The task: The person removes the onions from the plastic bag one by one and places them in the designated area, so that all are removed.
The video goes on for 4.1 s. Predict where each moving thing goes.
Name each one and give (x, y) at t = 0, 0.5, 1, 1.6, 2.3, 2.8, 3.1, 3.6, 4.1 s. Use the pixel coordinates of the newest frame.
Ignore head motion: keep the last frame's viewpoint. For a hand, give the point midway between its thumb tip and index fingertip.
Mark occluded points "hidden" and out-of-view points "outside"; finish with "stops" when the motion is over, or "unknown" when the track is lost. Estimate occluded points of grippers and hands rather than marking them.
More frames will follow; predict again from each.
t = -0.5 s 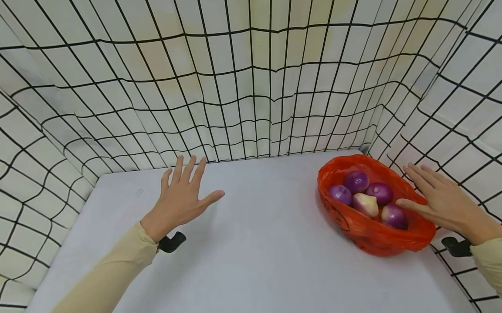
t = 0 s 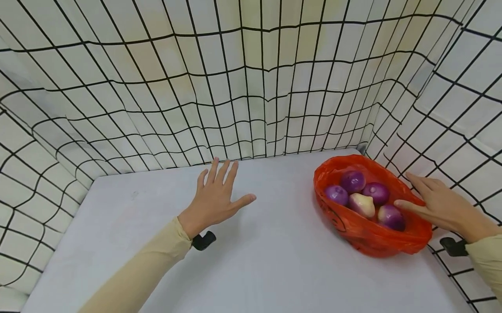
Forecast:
red plastic bag: (369, 207) (369, 207) (369, 207) (363, 208) (348, 208) (335, 210) (325, 211) (309, 212) (293, 214)
pinkish white onion: hidden (353, 215) (353, 215) (348, 217) (333, 220) (318, 223) (308, 225) (291, 228) (274, 230)
purple onion: hidden (384, 226) (384, 226) (375, 231) (357, 234) (341, 236) (332, 238) (313, 240) (296, 241)
cream white onion: (362, 205) (362, 205) (362, 205) (357, 204) (340, 203) (327, 205) (318, 206) (302, 207) (286, 209)
right hand: (390, 189) (385, 187) (389, 182) (391, 177) (373, 177) (359, 179) (351, 181) (334, 182) (318, 183)

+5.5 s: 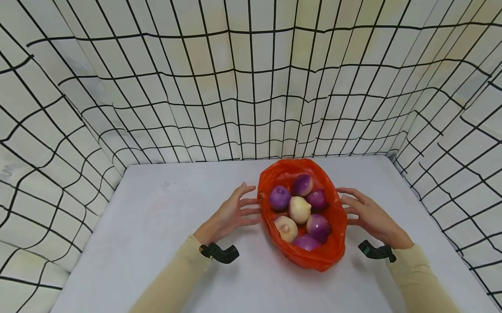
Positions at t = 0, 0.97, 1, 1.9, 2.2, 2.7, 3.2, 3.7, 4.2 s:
left hand: (244, 184) (238, 184) (238, 184) (270, 185) (288, 194) (282, 211) (279, 222) (278, 223) (274, 213)
right hand: (328, 193) (324, 195) stops

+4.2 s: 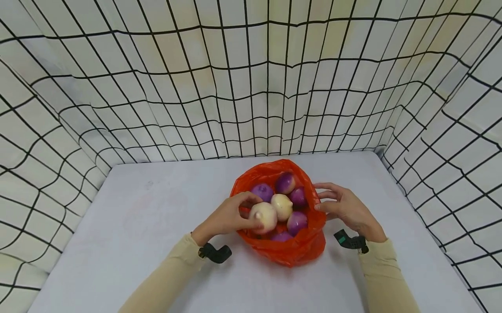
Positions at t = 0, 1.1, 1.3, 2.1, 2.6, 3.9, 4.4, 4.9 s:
pinkish white onion: (263, 217) (228, 200) (219, 198) (210, 207) stops
left hand: (253, 212) (218, 197) (209, 195) (200, 200) (199, 195) (261, 204) (272, 231) (272, 240)

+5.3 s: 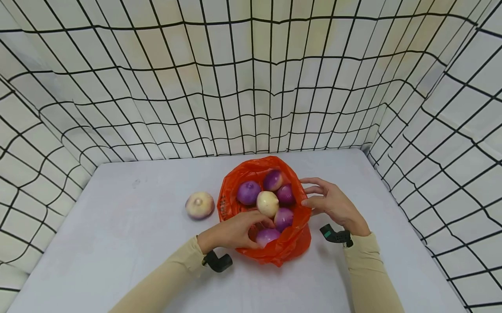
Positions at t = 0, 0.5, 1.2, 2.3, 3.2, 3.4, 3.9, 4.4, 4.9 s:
purple onion: (267, 237) (266, 235) (260, 229) (236, 208) (187, 190) (179, 189) (167, 196) (170, 198) (171, 200)
left hand: (259, 236) (258, 235) (248, 225) (222, 207) (174, 193) (167, 193) (156, 198) stops

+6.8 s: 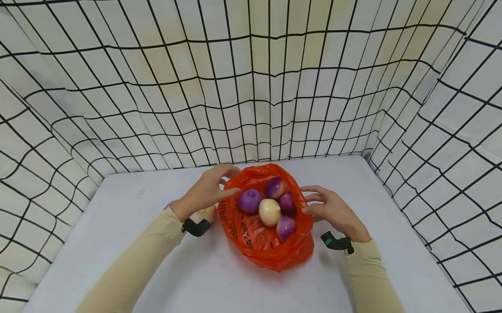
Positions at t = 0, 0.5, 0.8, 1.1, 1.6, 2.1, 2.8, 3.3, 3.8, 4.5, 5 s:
cream white onion: (270, 212) (270, 212) (270, 212) (270, 212) (270, 212) (270, 213) (269, 215) (268, 212) (260, 205) (233, 190) (199, 192)
left hand: (231, 182) (254, 183) (263, 185) (267, 189) (270, 200) (267, 206) (266, 212) (263, 209) (255, 203) (226, 189) (191, 189)

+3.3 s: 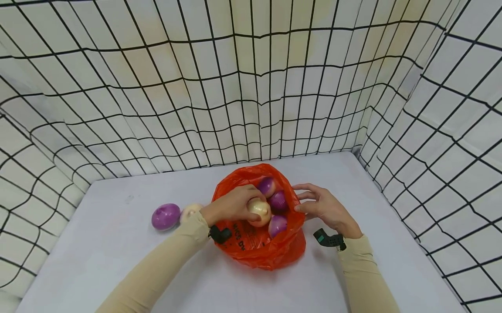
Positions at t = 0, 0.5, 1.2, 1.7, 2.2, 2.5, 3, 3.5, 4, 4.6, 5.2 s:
cream white onion: (259, 212) (250, 206) (222, 192) (187, 196) (154, 197) (141, 202) (129, 211) (133, 215) (135, 218) stops
left hand: (254, 210) (245, 204) (215, 191) (179, 193) (145, 196) (131, 199) (118, 208) (122, 212) (123, 214) (114, 206) (140, 196)

